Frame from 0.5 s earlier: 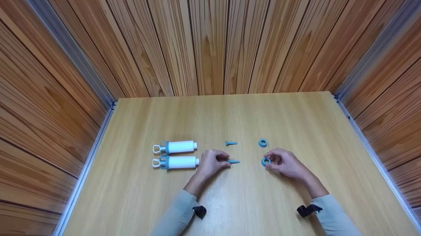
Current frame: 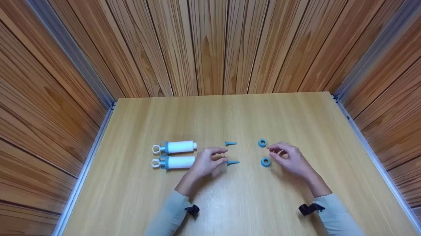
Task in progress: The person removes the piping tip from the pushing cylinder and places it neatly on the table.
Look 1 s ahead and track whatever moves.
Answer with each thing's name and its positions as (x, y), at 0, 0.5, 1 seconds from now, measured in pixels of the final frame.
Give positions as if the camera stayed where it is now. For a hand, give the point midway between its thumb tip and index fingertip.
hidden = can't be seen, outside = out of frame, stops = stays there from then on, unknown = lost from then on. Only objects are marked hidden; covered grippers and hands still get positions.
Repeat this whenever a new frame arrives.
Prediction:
left hand: (230, 155) (219, 153) (194, 152)
right hand: (272, 153) (275, 151) (289, 150)

